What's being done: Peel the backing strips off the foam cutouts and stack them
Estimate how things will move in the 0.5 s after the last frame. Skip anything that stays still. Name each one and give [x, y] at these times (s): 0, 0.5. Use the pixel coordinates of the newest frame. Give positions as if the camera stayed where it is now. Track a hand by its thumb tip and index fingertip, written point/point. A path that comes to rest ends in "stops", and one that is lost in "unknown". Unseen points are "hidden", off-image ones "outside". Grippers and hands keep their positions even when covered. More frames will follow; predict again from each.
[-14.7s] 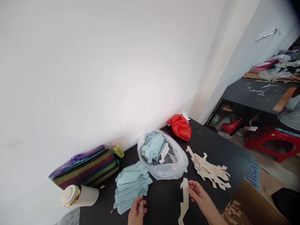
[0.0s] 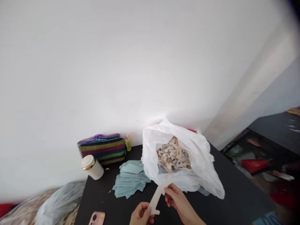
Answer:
beige foam cutout: [157, 197] [179, 153]
left hand: [152, 206]/[152, 210] [155, 199]/[153, 198]
right hand: [164, 188]/[166, 193] [180, 154]/[179, 153]

